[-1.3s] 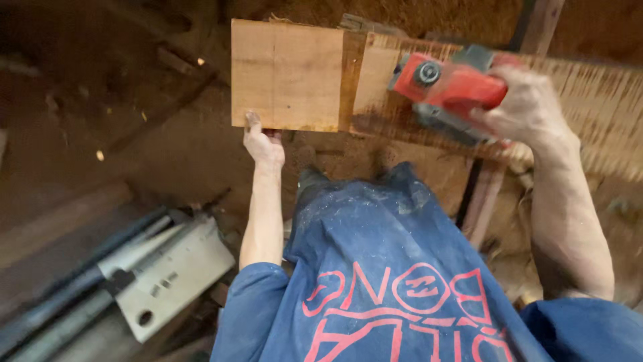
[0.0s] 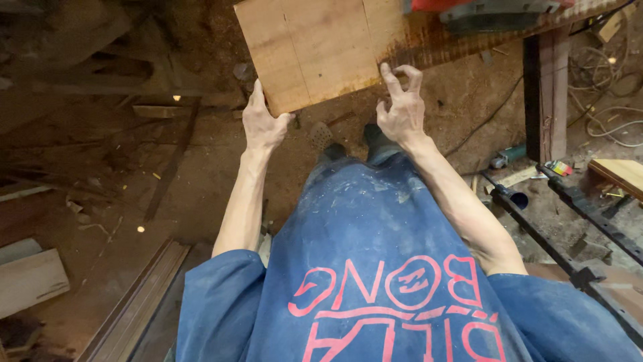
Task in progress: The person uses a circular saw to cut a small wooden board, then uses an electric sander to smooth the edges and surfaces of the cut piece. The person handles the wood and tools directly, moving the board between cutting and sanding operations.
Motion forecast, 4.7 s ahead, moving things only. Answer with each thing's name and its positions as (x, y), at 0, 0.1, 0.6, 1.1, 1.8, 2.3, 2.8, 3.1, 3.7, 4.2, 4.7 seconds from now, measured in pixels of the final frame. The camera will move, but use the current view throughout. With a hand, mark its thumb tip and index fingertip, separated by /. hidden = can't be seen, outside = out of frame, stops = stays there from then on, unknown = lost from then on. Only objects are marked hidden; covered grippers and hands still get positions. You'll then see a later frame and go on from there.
small square wooden board: (306, 42) (307, 39) (310, 44) (314, 56) (323, 68) (320, 68) (314, 55) (307, 47) (314, 54) (320, 69) (328, 71)
left hand: (291, 113)/(263, 74) (293, 111)/(261, 73) (287, 96)/(268, 69) (285, 100)/(270, 73) (291, 108)/(262, 72) (281, 115)/(262, 80) (308, 34)/outside (312, 36)/outside (313, 36)/outside (269, 86)/(242, 58) (291, 114)/(270, 95)
right hand: (384, 102)/(384, 65) (386, 103)/(380, 69) (383, 98)/(381, 70) (378, 87)/(379, 69) (384, 84)/(382, 68) (381, 86)/(389, 70) (360, 89)/(358, 93) (357, 88)/(352, 93) (358, 89)/(353, 92) (366, 90)/(364, 90) (369, 86)/(365, 87)

